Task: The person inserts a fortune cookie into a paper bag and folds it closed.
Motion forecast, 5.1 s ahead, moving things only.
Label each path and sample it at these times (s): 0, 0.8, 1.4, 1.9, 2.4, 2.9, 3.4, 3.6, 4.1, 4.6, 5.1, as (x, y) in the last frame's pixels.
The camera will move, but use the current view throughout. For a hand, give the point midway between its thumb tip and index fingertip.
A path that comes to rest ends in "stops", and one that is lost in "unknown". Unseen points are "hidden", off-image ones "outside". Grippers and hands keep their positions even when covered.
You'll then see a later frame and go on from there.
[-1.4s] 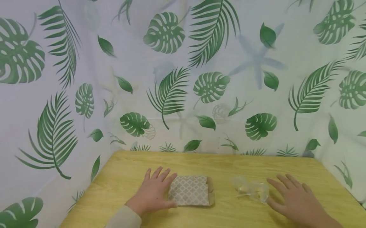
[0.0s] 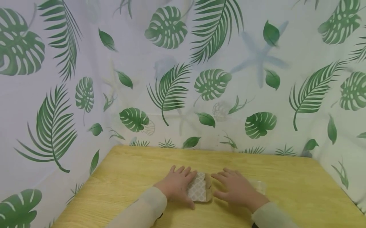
patterned brown paper bag: (193, 187) (193, 187) (195, 189) (196, 191) (195, 193) (194, 192) (193, 191) (194, 191) (192, 192) (194, 197) (194, 197)
right hand: (215, 177) (211, 181) (209, 180) (210, 179) (210, 182) (209, 186) (213, 189) (214, 191) (215, 191) (214, 193) (215, 195)

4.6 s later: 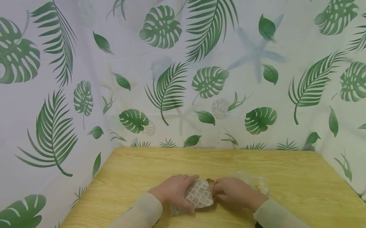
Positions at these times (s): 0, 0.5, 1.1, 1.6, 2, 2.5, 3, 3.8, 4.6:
left hand: (202, 186) (202, 187) (199, 193) (199, 192) stops
right hand: (216, 190) (217, 193) (231, 180) (250, 173) (257, 173) (259, 177) (260, 179) stops

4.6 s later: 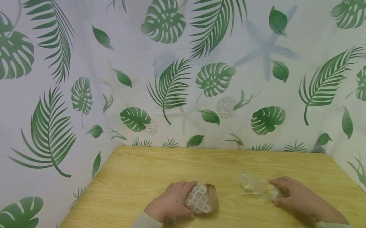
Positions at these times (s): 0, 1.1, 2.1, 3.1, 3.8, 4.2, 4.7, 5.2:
fortune cookie in clear wrapper: (271, 191) (269, 191) (268, 187) (260, 186) (232, 191) (221, 193) (219, 199) (218, 197)
right hand: (268, 185) (269, 185) (265, 181) (258, 180) (233, 184) (226, 185) (221, 191) (223, 188)

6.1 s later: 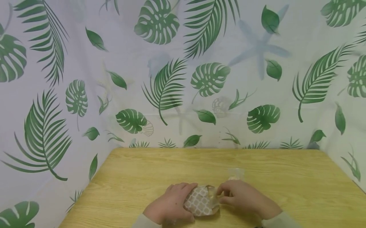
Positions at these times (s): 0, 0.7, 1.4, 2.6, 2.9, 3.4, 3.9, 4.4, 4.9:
fortune cookie in clear wrapper: (236, 175) (236, 175) (236, 175) (236, 175) (233, 176) (234, 176) (234, 179) (234, 187) (227, 192)
right hand: (220, 191) (222, 187) (239, 172) (238, 172) (239, 170) (238, 172) (239, 176) (237, 183) (231, 186)

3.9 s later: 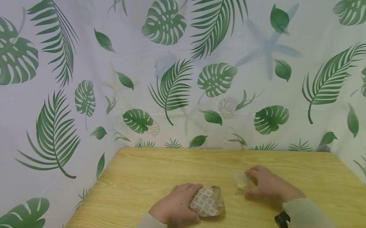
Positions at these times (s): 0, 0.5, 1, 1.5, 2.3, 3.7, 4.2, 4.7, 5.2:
patterned brown paper bag: (201, 202) (201, 202) (201, 202) (201, 202) (202, 203) (203, 203) (204, 200) (205, 191) (205, 186)
fortune cookie in clear wrapper: (242, 182) (242, 190) (234, 194) (230, 197) (222, 198) (220, 200) (220, 198) (220, 184) (218, 177)
left hand: (206, 195) (206, 195) (206, 195) (206, 195) (207, 196) (208, 196) (208, 193) (210, 181) (209, 177)
right hand: (245, 178) (244, 185) (237, 188) (234, 191) (226, 192) (224, 194) (232, 190) (231, 194) (220, 188)

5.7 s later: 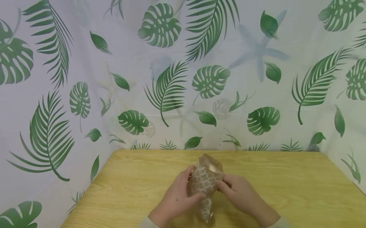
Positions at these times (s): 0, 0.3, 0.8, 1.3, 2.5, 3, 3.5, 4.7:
patterned brown paper bag: (204, 187) (209, 184) (210, 185) (208, 179) (204, 177) (209, 171) (206, 168) (210, 173)
left hand: (203, 172) (199, 167) (198, 171) (196, 170) (192, 167) (196, 173) (194, 170) (197, 173)
right hand: (218, 178) (226, 173) (226, 171) (226, 168) (221, 174) (227, 169) (224, 174) (226, 169)

